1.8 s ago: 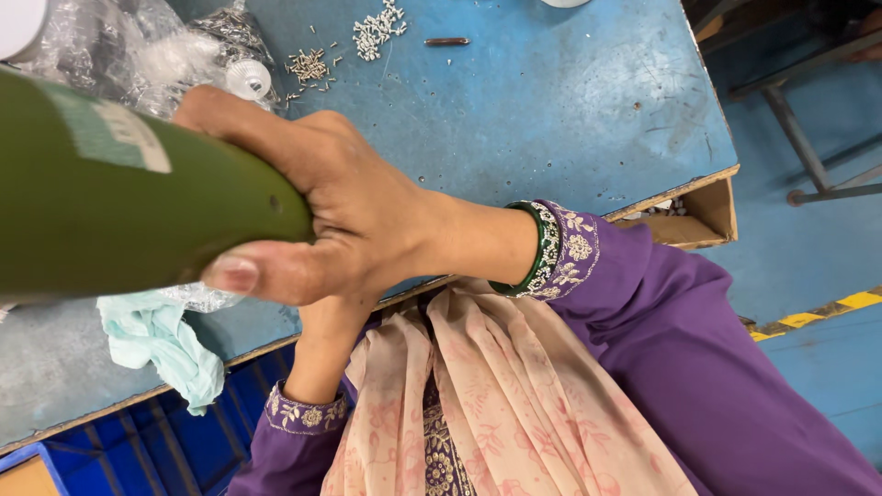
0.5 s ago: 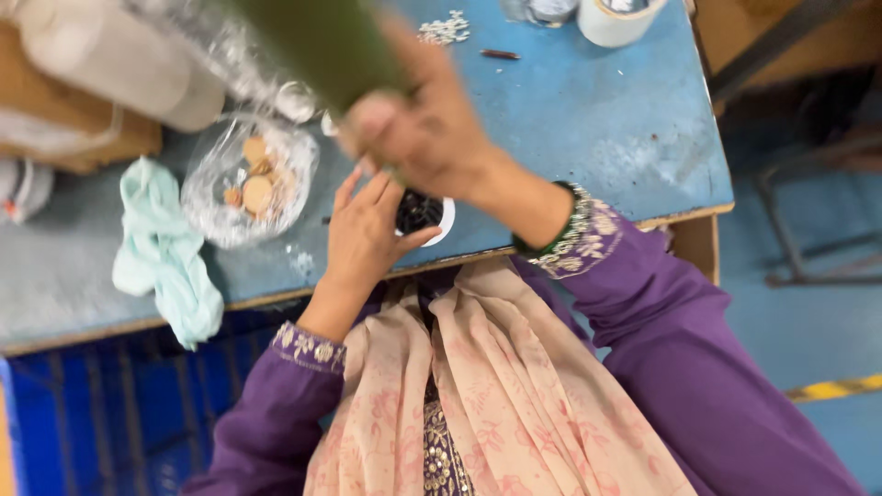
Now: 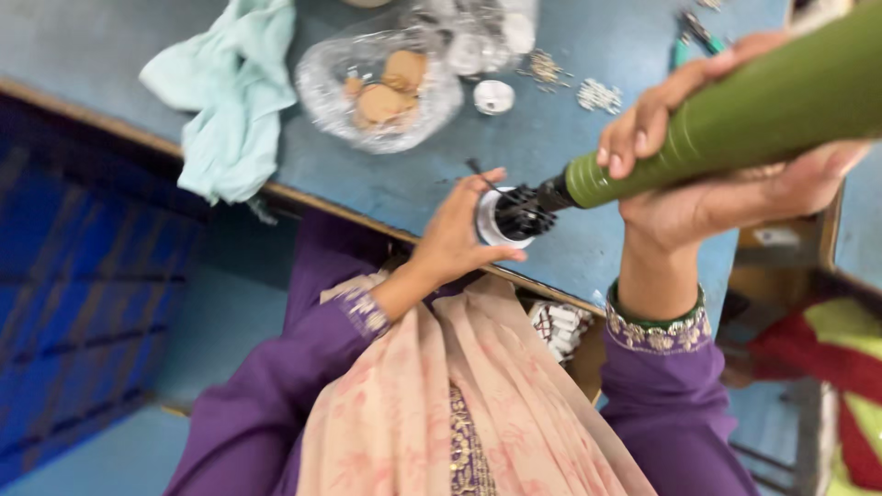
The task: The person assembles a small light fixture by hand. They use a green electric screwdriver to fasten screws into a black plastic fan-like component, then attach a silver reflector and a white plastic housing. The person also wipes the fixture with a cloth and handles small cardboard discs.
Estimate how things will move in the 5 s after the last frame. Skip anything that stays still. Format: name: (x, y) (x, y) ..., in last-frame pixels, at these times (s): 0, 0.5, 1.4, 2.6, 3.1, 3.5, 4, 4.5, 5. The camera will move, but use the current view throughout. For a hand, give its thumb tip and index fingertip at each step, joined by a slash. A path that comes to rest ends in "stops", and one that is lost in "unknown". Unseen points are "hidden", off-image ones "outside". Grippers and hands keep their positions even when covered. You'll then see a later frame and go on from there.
green electric screwdriver: (717, 127) (580, 99) (616, 119) (597, 98) (610, 110) (594, 112) (597, 107) (657, 128) (802, 246)
black finned light fixture with white housing: (513, 216) (542, 202) (544, 200) (544, 198) (543, 198) (542, 198) (546, 196) (549, 210) (533, 211)
left hand: (517, 257)/(495, 177) (548, 232)/(542, 168) (546, 232)/(541, 165) (542, 229)/(540, 161) (545, 229)/(540, 161) (544, 229)/(540, 161) (547, 228)/(543, 160) (556, 242)/(550, 178) (543, 234)/(534, 173)
right hand: (858, 173)/(718, 91) (805, 155)/(680, 64) (880, 150)/(740, 125) (877, 119)/(757, 103) (877, 148)/(755, 121) (875, 162)/(745, 129) (875, 161)/(748, 133) (849, 151)/(743, 100) outside/(879, 194)

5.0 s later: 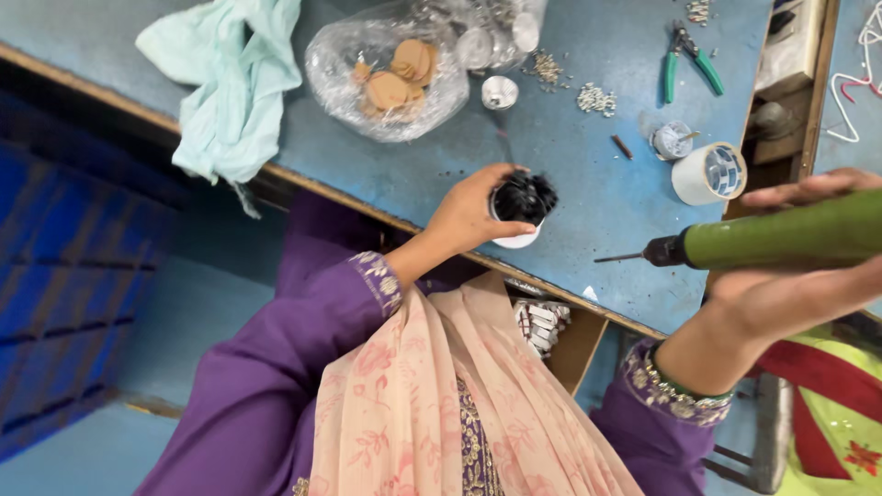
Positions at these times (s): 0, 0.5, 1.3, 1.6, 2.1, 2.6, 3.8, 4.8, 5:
green electric screwdriver: (779, 238) (807, 117) stops
black finned light fixture with white housing: (520, 207) (517, 233) (513, 220) (454, 211) outside outside stops
left hand: (529, 229)/(521, 169) (511, 261)/(507, 188) (460, 230)/(395, 108) (430, 234)/(451, 164) outside outside (391, 166)/(389, 132) (392, 151)/(367, 109) (398, 156)/(380, 116)
right hand: outside/(838, 200) (518, 294)/(581, 212) (522, 242)/(540, 197) (454, 213)/(464, 168) (446, 204)/(449, 174) (445, 218)/(450, 196) (455, 245)/(473, 257) (554, 75)/(557, 96) outside

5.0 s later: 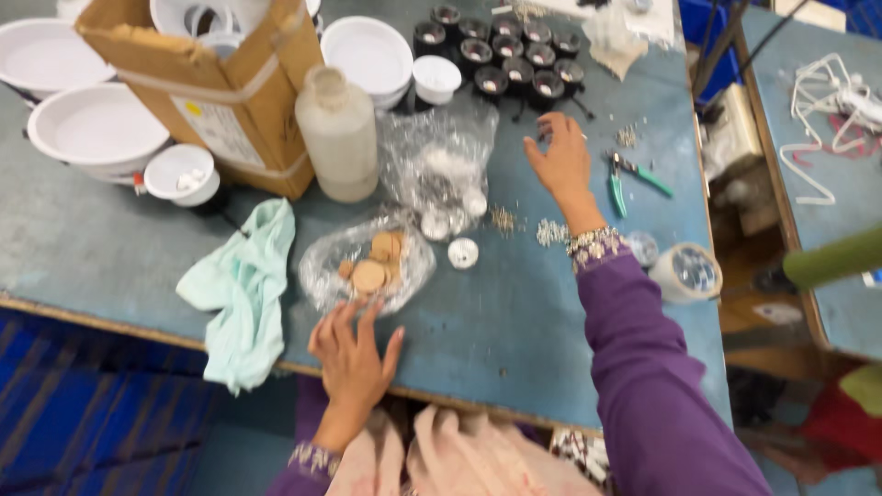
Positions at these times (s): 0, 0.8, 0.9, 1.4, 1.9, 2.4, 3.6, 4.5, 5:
mint green cloth: (243, 292) (243, 292) (243, 292) (240, 275) (255, 263) (353, 324) (378, 387) hidden hidden
black round LED heat sink: (546, 91) (570, 71) (581, 61) (528, 303) (526, 344) (482, 338) (449, 350) (443, 352) (441, 352)
left hand: (399, 329)/(377, 300) (422, 325)/(401, 299) (420, 326)/(399, 301) (307, 199)/(284, 192) (194, 203)/(168, 197) (356, 313)/(360, 298) (366, 386)/(360, 371) unknown
right hand: (517, 128)/(535, 104) (557, 55)/(585, 49) (573, 38)/(595, 52) (528, 317)/(546, 312) (515, 361)/(536, 348) (469, 360)/(495, 322) (441, 376)/(465, 316) (434, 381)/(449, 320) (431, 382)/(446, 317)

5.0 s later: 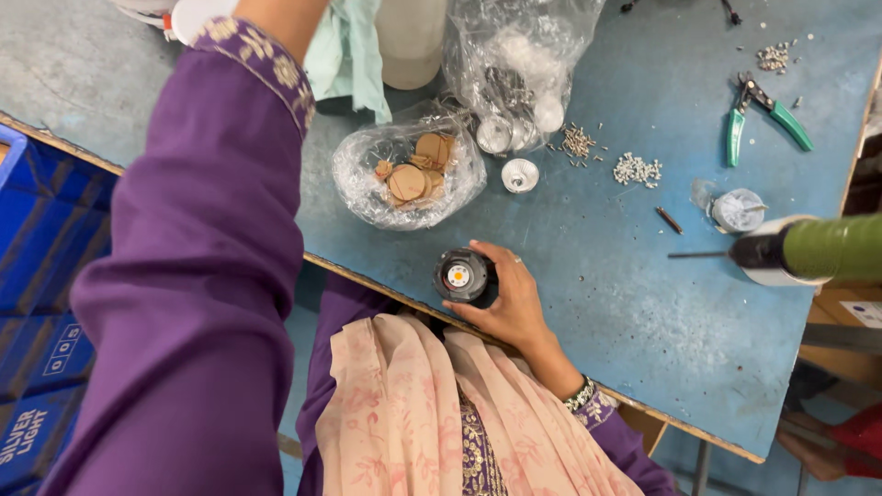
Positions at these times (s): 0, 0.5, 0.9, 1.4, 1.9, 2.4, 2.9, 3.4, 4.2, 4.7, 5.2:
mint green cloth: hidden (332, 190) (343, 244) (346, 240) (343, 239) (343, 238) (344, 240) (345, 238) (283, 134) (259, 177) (259, 177)
silver reflector cup: (520, 175) (520, 175) (520, 175) (520, 175) (520, 175) (520, 175) (520, 175) (520, 175) (520, 175) (523, 187) (520, 200)
right hand: (448, 304)/(476, 243) (448, 306)/(477, 243) (454, 307)/(480, 246) (448, 309)/(481, 244) (454, 303)/(474, 249) (455, 301)/(476, 250) (457, 301)/(478, 249) (455, 304)/(478, 250) (509, 223)/(523, 194) (504, 192)/(514, 159) (504, 208)/(528, 182)

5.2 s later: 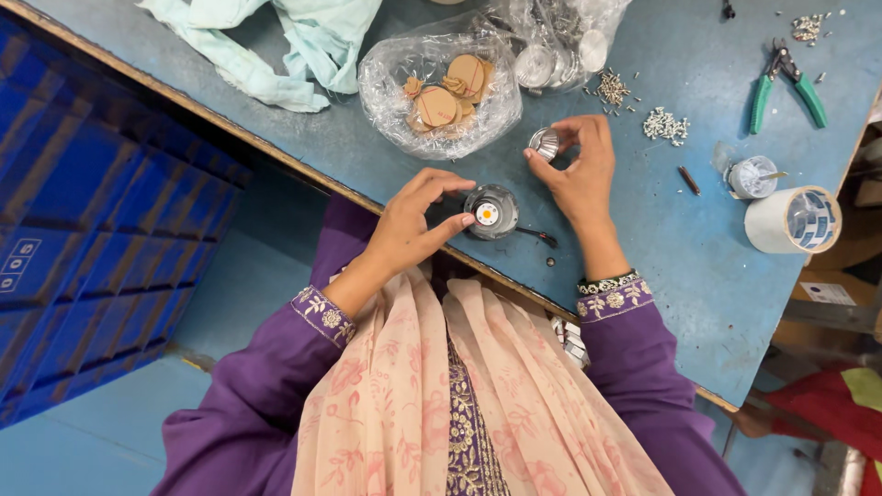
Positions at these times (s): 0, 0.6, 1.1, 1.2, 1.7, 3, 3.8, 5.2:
black round LED heat sink: (489, 212) (485, 209) (486, 209) (484, 209) (488, 207) (471, 218) stops
silver reflector cup: (546, 142) (542, 143) (521, 183) (505, 201) (490, 205) (470, 211) stops
left hand: (469, 220)/(470, 185) (471, 244)/(466, 185) (475, 249)/(470, 177) (474, 246)/(472, 177) (475, 244)/(473, 173) (456, 230)/(493, 198) (451, 222)/(487, 214) (456, 203)/(465, 178)
right hand: (527, 149)/(557, 124) (527, 151)/(555, 128) (515, 206)/(532, 158) (498, 227)/(511, 177) (498, 242)/(500, 177) (447, 248)/(500, 177) (440, 247)/(499, 175) (496, 213)/(499, 181)

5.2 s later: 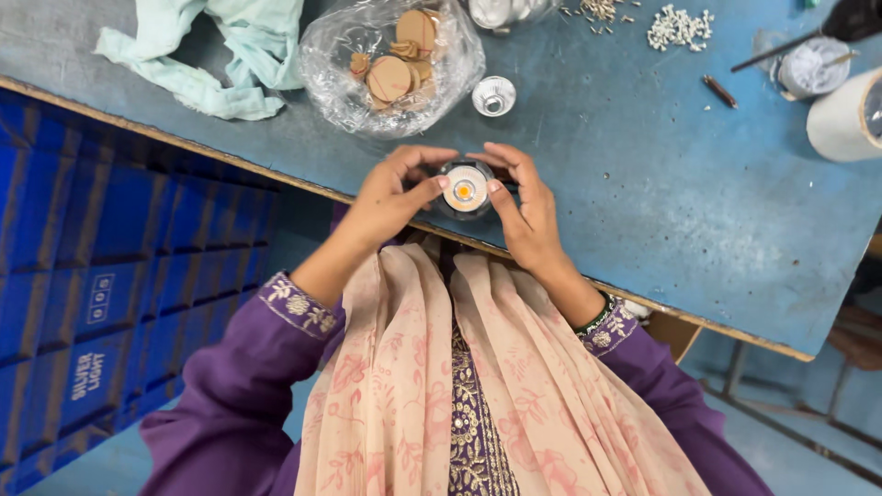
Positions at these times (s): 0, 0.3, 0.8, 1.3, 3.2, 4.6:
left hand: (448, 180)/(455, 149) (454, 184)/(459, 159) (456, 180)/(463, 149) (460, 202)/(456, 160) outside (519, 268)/(531, 249)
right hand: (491, 182)/(489, 145) (497, 183)/(484, 146) (495, 179)/(486, 146) (482, 203)/(477, 161) (470, 236)/(533, 179) (596, 208)/(671, 140)

